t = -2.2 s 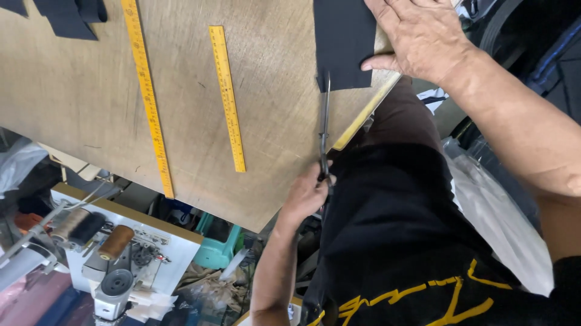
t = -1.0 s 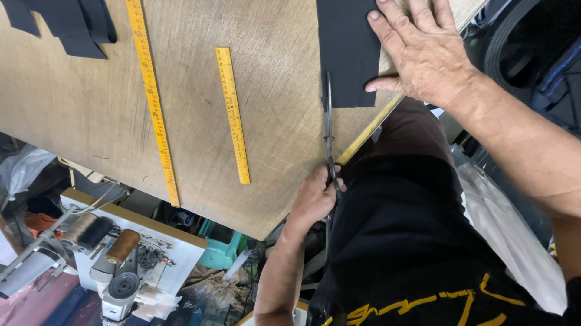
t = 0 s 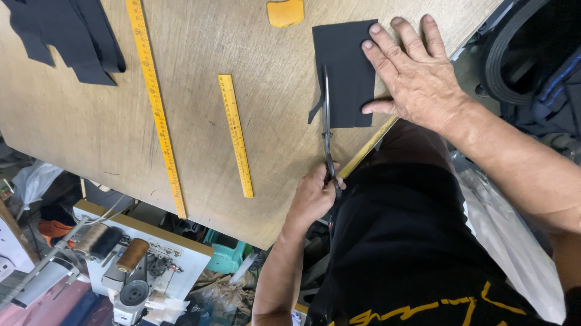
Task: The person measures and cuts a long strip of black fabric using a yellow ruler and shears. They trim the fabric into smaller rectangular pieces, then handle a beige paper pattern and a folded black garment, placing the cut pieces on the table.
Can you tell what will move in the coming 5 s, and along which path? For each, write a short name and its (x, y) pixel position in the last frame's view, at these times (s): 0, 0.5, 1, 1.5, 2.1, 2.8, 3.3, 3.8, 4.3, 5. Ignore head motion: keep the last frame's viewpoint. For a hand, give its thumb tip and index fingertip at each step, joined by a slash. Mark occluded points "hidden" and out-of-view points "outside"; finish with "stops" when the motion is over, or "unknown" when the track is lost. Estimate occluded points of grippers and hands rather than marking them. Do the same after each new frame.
metal tailor's shears: (327, 136) (325, 123) (325, 107) (326, 101) (298, 183) (286, 180) (293, 178) (295, 175) (296, 164) (281, 147)
rectangular black fabric piece: (346, 74) (346, 74) (346, 74) (346, 74) (346, 74) (352, 56) (375, 29) (384, 4) (384, 4) (387, 16)
left hand: (334, 181)/(340, 167) (336, 170)/(340, 156) (336, 158)/(341, 145) (339, 150)/(343, 141) (305, 215)/(301, 211) (297, 210)/(294, 207) (300, 208)/(297, 206) (299, 206)/(295, 201) (293, 195)/(289, 189) (292, 177)/(282, 174)
right hand: (367, 116)/(367, 42) (364, 115)/(366, 41) (364, 115)/(367, 42) (365, 114)/(368, 41) (410, 76)/(406, 40) (394, 67)/(379, 40) (397, 84)/(390, 58) (463, 45)/(477, 12) (436, 30)/outside outside

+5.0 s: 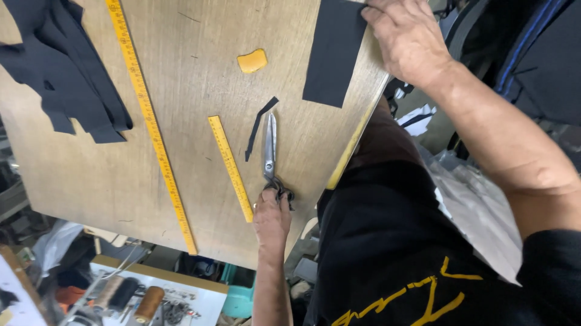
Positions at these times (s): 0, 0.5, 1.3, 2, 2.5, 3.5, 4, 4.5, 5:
yellow tailor's chalk: (251, 61) (247, 64) (330, 58) (340, 57) (347, 2) (355, 67) (338, 110) (369, 65) (362, 56)
rectangular black fabric piece: (334, 51) (338, 41) (335, 43) (334, 43) (333, 47) (319, 58) (340, 55) (345, 56) (346, 56)
left hand: (286, 195)/(276, 194) (289, 164)/(284, 158) (320, 60)/(311, 66) (323, 89)/(326, 69) (322, 85)/(300, 69) (317, 90)/(314, 71) (337, 48)/(329, 52) (321, 87)/(327, 65) (336, 64)/(325, 68)
right hand: (378, 30)/(366, 8) (263, 64)/(257, 57) (335, 61)/(352, 63) (343, 60)/(354, 62) (352, 5)/outside (360, 72)/(362, 74) (337, 104)/(351, 106) (377, 69)/(381, 65) (368, 59)/(382, 63)

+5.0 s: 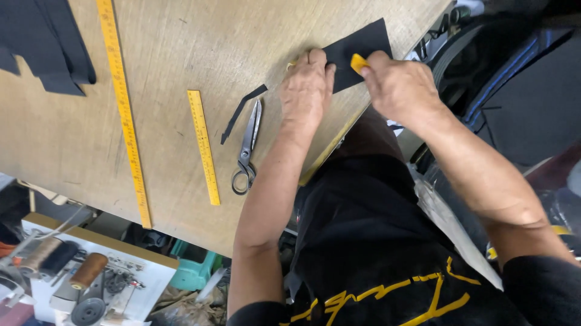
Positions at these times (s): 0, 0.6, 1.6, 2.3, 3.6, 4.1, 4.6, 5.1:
metal tailor's shears: (246, 152) (246, 152) (246, 152) (248, 133) (218, 140) stops
yellow tailor's chalk: (360, 63) (346, 45) hidden outside stops
rectangular black fabric piece: (345, 60) (338, 57) (178, 47) outside hidden hidden hidden hidden
black fabric piece with curved end: hidden hidden hidden hidden outside (309, 19) (309, 20) (317, 31)
left hand: (334, 65)/(322, 67) (333, 67)/(320, 65) (159, 86)/(147, 73) (247, 159)/(224, 142) (269, 51)/(263, 40) (320, 93)/(308, 72) (287, 83)/(268, 74) (225, 177)/(200, 177)
right hand: (365, 69)/(378, 76) (349, 54)/(359, 61) (192, 20)/outside outside outside outside outside (319, 58)/(311, 4)

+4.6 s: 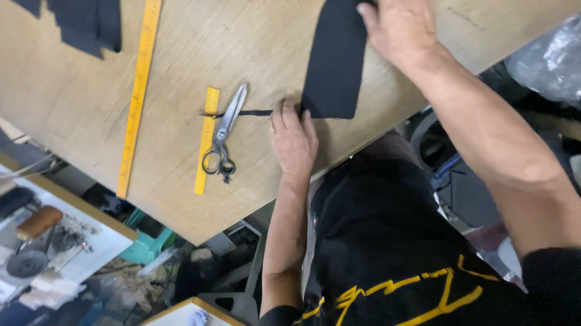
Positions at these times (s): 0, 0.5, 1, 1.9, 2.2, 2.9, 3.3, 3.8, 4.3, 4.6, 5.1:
metal tailor's shears: (221, 135) (221, 135) (174, 141) (174, 150) stops
short yellow ruler: (206, 140) (206, 140) (206, 140) (269, 118) (267, 108) (259, 106) (257, 93) (249, 114) (321, 104) (348, 84) (342, 90)
yellow tailor's chalk: (412, 64) (412, 64) (412, 64) (410, 68) (419, 74) hidden hidden (423, 62) (408, 92) (310, 151) (298, 158)
thin black fabric offcut: (244, 113) (244, 113) (259, 144) hidden hidden hidden hidden hidden hidden hidden hidden
black fabric piece with curved end: (336, 56) (340, 68) (339, 60) (339, 60) (339, 60) (352, 87) (344, 60) stops
left hand: (305, 111)/(290, 98) (218, 173)/(194, 166) (185, 152)/(172, 143) (274, 159)/(267, 150) (277, 148)/(271, 144) (320, 113)/(320, 110) (293, 138)/(277, 125) (251, 161)/(243, 153) (292, 157)/(292, 146) (310, 159)/(305, 142) (298, 165)/(296, 161)
right hand: (363, 7)/outside (338, 99)/(346, 52) (277, 170)/(271, 150) (405, 81)/(424, 69) (413, 86)/(432, 68) (390, 47)/(379, 31) (375, 14)/(384, 12) (370, 87)/(384, 60) (405, 100)/(415, 90) (314, 161)/(313, 151) (395, 45)/(399, 25)

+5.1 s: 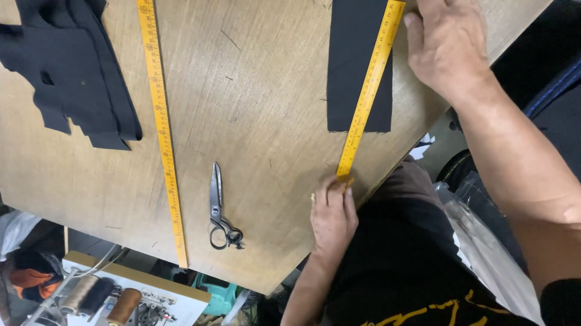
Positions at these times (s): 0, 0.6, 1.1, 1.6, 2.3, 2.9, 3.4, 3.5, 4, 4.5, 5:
short yellow ruler: (369, 91) (355, 85) (357, 68) (353, 73) (345, 73) (344, 75) (344, 77) (345, 79) (345, 76) (345, 72) (345, 67)
yellow tailor's chalk: (345, 182) (345, 185) (326, 173) (310, 176) (310, 176) (319, 179) (321, 187) (321, 175) (330, 117) (331, 116) outside
left hand: (348, 188)/(344, 184) (341, 187)/(340, 181) (323, 175)/(310, 167) (356, 158)/(337, 164) (355, 155)/(335, 161) (324, 185)/(307, 168) (321, 195)/(315, 194) (321, 183)/(314, 179) (332, 127)/(321, 127) (335, 127)/(322, 127) (332, 3)/outside
right hand: (416, 17)/outside (388, 18)/outside outside (348, 119)/(363, 54) (345, 116)/(346, 38) (345, 115)/(346, 37) (345, 116)/(344, 41) (346, 116)/(345, 40) (345, 115)/(345, 36) (343, 115)/(345, 37) (337, 115)/(342, 38)

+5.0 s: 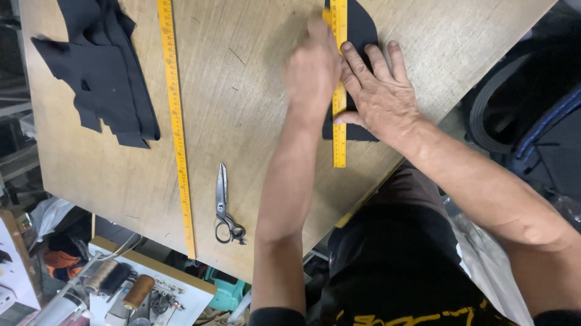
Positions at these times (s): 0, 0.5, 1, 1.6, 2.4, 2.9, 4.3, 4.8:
metal tailor's shears: (221, 208) (221, 208) (221, 208) (224, 208) (298, 212) (329, 189) (333, 174) (332, 165)
short yellow ruler: (340, 83) (339, 87) (342, 82) (266, 88) stops
yellow tailor's chalk: (327, 16) (299, 189) (295, 184) stops
left hand: (328, 27)/(317, 20) (301, 199)/(296, 196) (348, 158)/(331, 168) (234, 226)/(218, 222) (309, 249)/(301, 244) (336, 231)/(332, 227) (339, 216)/(344, 206) (343, 207)/(345, 198)
right hand: (334, 125)/(338, 56) (334, 125)/(335, 59) (361, 131)/(371, 86) (369, 128)/(381, 76) (357, 141)/(364, 70) (356, 138)/(359, 65) stops

